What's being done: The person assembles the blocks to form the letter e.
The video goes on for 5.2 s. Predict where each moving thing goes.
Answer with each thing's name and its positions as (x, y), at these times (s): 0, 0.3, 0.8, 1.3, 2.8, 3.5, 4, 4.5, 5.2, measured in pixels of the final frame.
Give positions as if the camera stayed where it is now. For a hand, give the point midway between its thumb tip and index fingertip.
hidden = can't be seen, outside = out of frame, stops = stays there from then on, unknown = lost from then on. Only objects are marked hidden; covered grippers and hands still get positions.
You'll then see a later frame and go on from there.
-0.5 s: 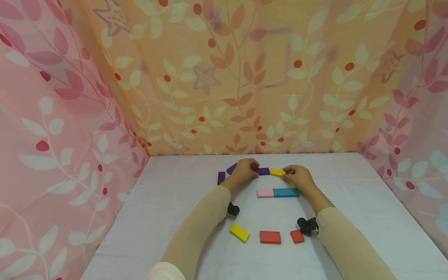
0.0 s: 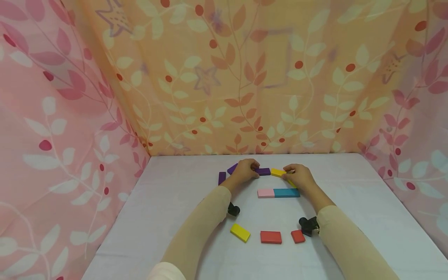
purple rectangular block: (233, 168) (233, 168) (233, 168) (233, 168) (233, 168) (235, 168) (235, 168) (237, 167) (245, 175)
left hand: (259, 171) (258, 171) (259, 171) (258, 171) (235, 162) (234, 168) (234, 169) (236, 168) (244, 176)
right hand: (283, 173) (278, 169) (271, 169) (268, 169) stops

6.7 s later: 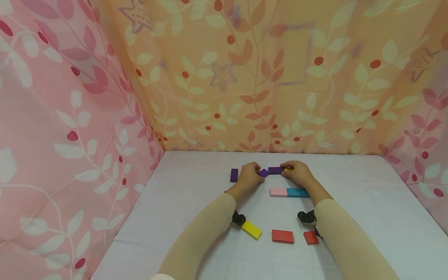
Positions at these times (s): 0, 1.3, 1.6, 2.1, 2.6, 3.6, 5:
left hand: (262, 175) (261, 176) (260, 176) (260, 176) (260, 176) (244, 171) (232, 173)
right hand: (281, 169) (279, 167) (274, 169) (269, 171) stops

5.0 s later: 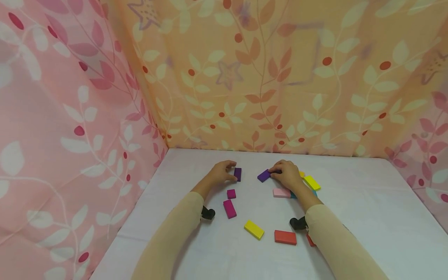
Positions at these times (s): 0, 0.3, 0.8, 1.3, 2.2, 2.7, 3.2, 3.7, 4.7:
purple rectangular block: (237, 174) (237, 174) (238, 174) (239, 175) (253, 185) (258, 188) stops
left hand: (236, 172) (236, 174) (236, 174) (238, 174) (253, 184) (258, 187) stops

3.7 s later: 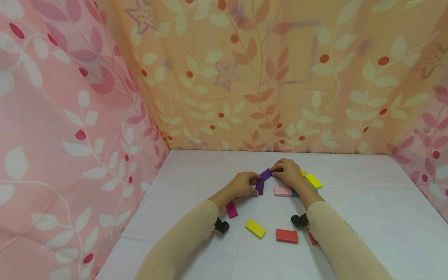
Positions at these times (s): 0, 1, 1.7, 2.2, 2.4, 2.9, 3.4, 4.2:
left hand: (260, 187) (261, 187) (261, 187) (261, 187) (261, 186) (248, 180) (234, 186) (230, 192)

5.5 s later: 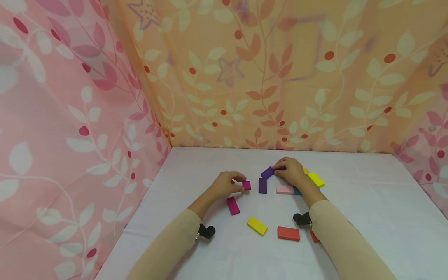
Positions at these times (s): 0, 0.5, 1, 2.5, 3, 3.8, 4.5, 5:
small magenta cube: (246, 185) (257, 186) (263, 187) (271, 187) stops
left hand: (245, 185) (255, 186) (261, 186) (270, 187) stops
right hand: (274, 170) (275, 170) (281, 175) (289, 190) stops

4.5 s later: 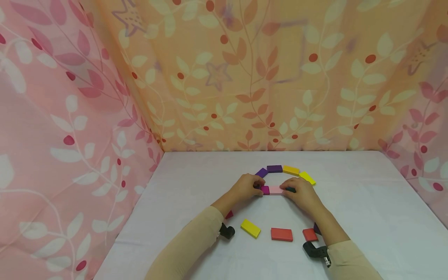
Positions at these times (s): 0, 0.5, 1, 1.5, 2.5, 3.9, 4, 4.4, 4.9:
magenta rectangular block: (230, 215) (230, 215) (230, 215) (230, 215) (230, 215) (226, 208) (228, 206) (240, 203) (255, 203)
left hand: (265, 190) (264, 188) (256, 182) (240, 182) (223, 197) (224, 209) (225, 206) (238, 202) (254, 203)

